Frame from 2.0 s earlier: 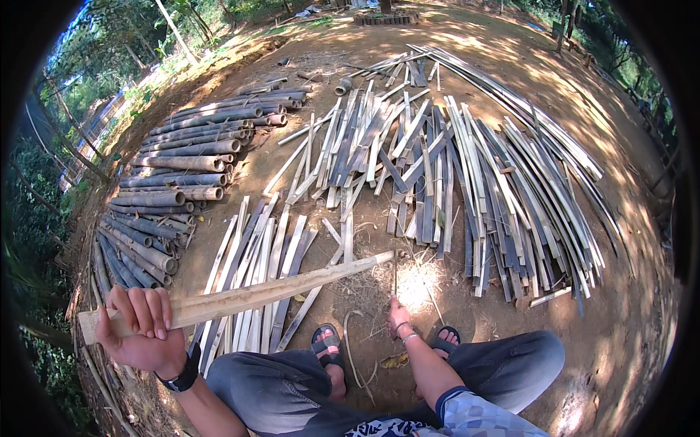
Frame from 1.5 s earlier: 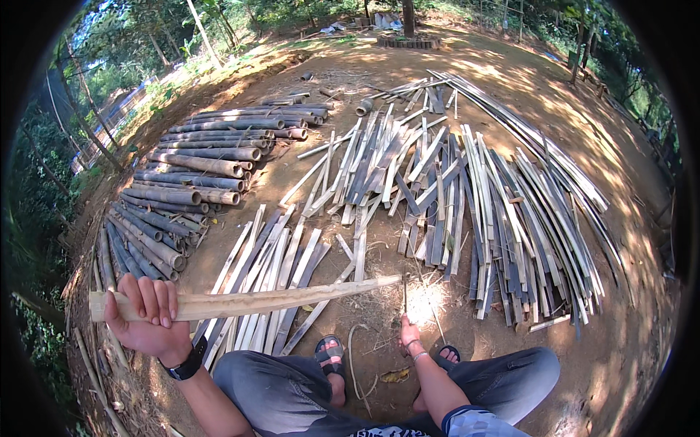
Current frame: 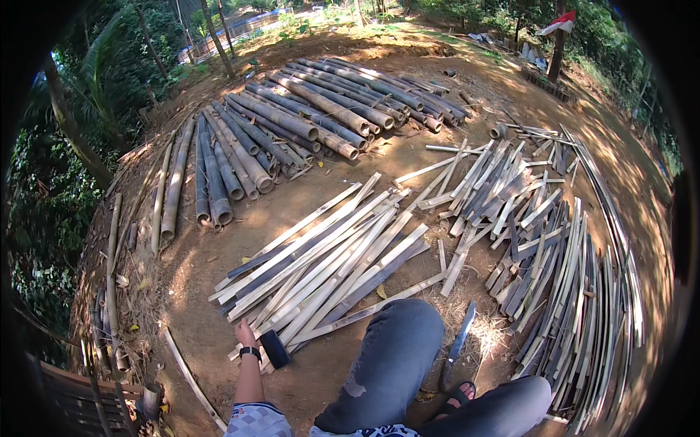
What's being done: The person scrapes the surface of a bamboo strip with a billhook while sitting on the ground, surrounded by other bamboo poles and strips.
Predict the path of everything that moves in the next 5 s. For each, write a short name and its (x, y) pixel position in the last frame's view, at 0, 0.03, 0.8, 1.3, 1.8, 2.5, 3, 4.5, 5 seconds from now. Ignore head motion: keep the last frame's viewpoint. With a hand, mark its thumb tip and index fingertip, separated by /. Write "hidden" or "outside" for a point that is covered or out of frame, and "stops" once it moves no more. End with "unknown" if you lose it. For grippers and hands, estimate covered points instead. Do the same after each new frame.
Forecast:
pale bamboo strip: (312, 262) (315, 262) (332, 255) (332, 255) hidden hidden hidden hidden hidden
pale bamboo strip: hidden hidden (316, 248) (319, 239) (377, 206) (438, 255) (436, 256) (428, 251) (430, 253)
left hand: (251, 317)/(248, 319) (252, 321)/(247, 323) (301, 284)/(288, 270) (296, 276)/(288, 271) (274, 278)/(266, 263) (291, 287)/(286, 269) (290, 286)/(287, 270) (282, 287)/(276, 271) (279, 284)/(282, 270)
right hand: (480, 405)/(481, 401) (469, 406)/(471, 401) (444, 418)/(443, 413) (444, 415)/(445, 410) (446, 397)/(447, 393) (552, 243)/(556, 234) (545, 240)/(545, 243) (543, 238)/(548, 235) (538, 236)/(542, 237)

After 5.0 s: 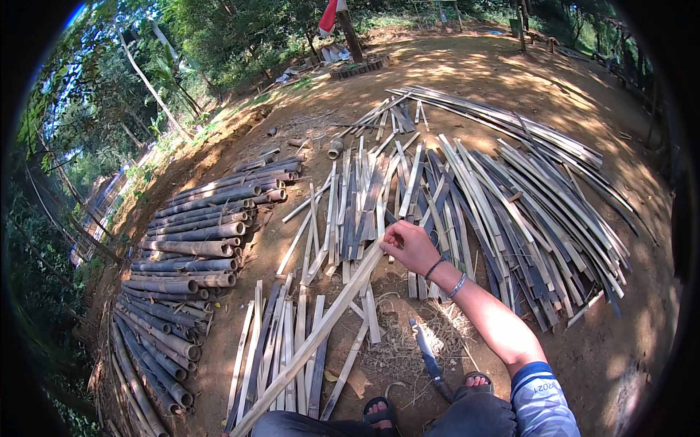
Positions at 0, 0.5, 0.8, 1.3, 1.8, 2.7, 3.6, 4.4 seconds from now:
pale bamboo strip: (317, 335) (317, 334) (318, 333) (312, 334) (310, 328) stops
right hand: (384, 245)/(391, 240) (385, 244)/(390, 240) (391, 234)/(395, 230) (386, 266)/(384, 254) (365, 263)/(362, 263) (368, 267)/(370, 270) (414, 257)/(413, 243) (360, 255)/(363, 262)

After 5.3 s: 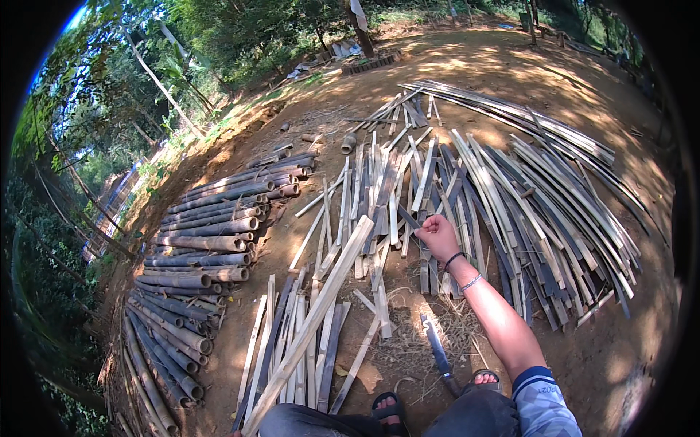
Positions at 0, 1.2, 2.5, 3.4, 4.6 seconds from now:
pale bamboo strip: (314, 319) (318, 321) (297, 353) (292, 349) hidden
left hand: outside/(237, 432) outside/(235, 431) (261, 433)/(247, 427) (257, 408)/(251, 406) (367, 371)/(358, 343)
right hand: (415, 228)/(420, 227) (395, 223)/(399, 220) (456, 311)/(458, 314) (551, 264)/(554, 265) (487, 229)/(495, 237)

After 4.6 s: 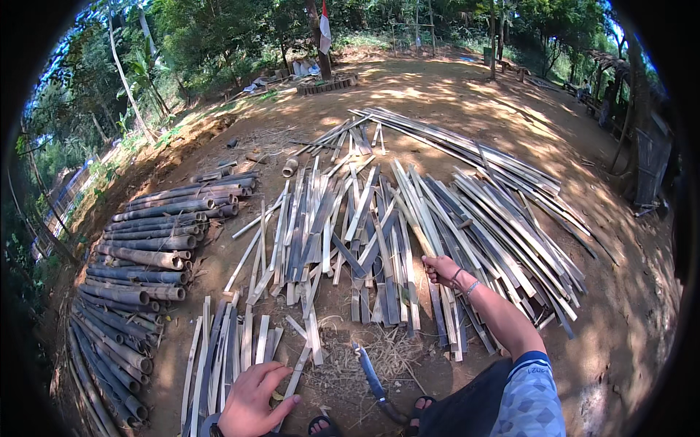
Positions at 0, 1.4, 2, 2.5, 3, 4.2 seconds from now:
long narrow bamboo strip: (415, 226) (431, 164) (431, 181) (425, 271) (434, 275) hidden
left hand: (296, 399)/(286, 372) (311, 389)/(296, 376) (315, 386)/(301, 372) (311, 388)/(302, 369) (323, 386)/(312, 370) (317, 395)/(308, 373)
right hand: (423, 259)/(431, 268) (427, 331)/(430, 333) (438, 312)/(445, 317) (426, 323)/(430, 331) (440, 317)/(446, 316) (387, 270)/(397, 275)

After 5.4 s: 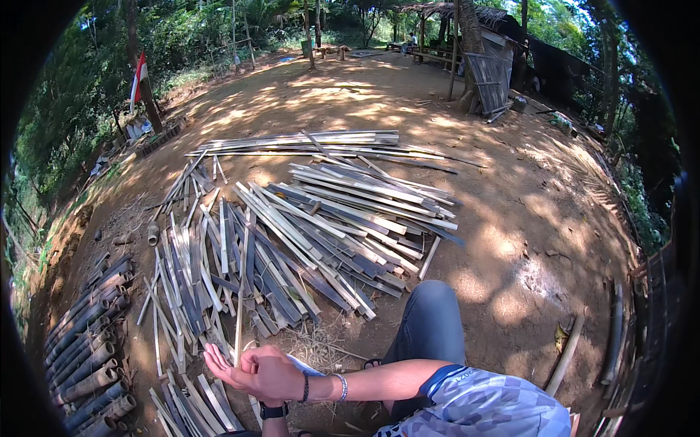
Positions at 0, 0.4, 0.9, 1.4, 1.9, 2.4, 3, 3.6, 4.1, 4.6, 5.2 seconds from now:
billhook with wooden handle: (306, 368) (306, 368) (318, 377) (314, 377) (311, 348) (237, 309) (231, 428) outside outside (243, 424) (244, 429)
bamboo strip with dark patch: (241, 300) (198, 349) (191, 361) (182, 366) (198, 430) outside outside outside (218, 434) stops
left hand: (234, 360)/(205, 356) (172, 393)/(164, 389) (148, 429)/(149, 414) outside/(144, 426) unknown
right hand: (231, 367)/(252, 377) (279, 360)/(290, 360) (352, 398)/(352, 386) (343, 398)/(346, 385) (342, 344)/(343, 337) (285, 334)/(299, 322) (290, 428)/(297, 419) (304, 431)/(300, 421) (305, 433)/(306, 423) (298, 425)/(298, 418) (301, 425)/(300, 420)

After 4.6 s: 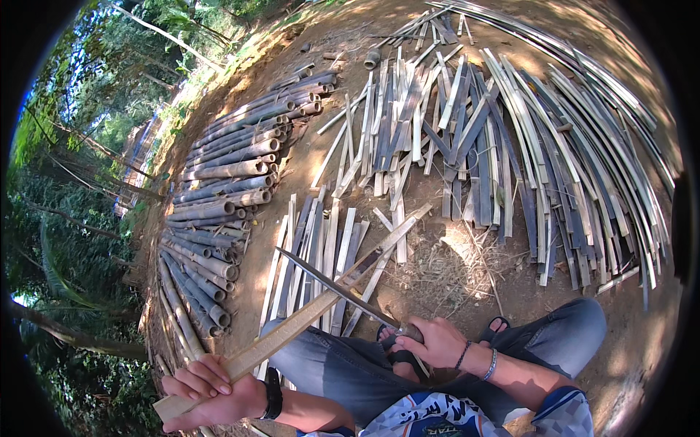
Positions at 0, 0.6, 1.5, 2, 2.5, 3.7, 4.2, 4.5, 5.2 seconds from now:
billhook with wooden handle: (352, 298) (348, 304) (387, 272) (333, 303) (324, 305) (328, 305) (340, 294) stops
bamboo strip with dark patch: (314, 310) (314, 309) (323, 299) (321, 297) (320, 299) (319, 308) (319, 305) stops
left hand: (168, 429)/(194, 396) (165, 430)/(193, 397) (163, 422)/(181, 382) (156, 412)/(179, 376) (156, 413)/(178, 377) (164, 423)/(181, 383) stops
right hand: (398, 344)/(405, 330) (400, 346)/(405, 335) (404, 317)/(410, 315) (377, 347)/(385, 336) (378, 352)/(388, 340) (381, 347)/(391, 335) (382, 342)/(390, 329) (382, 342)/(392, 331) (383, 348)/(395, 337)

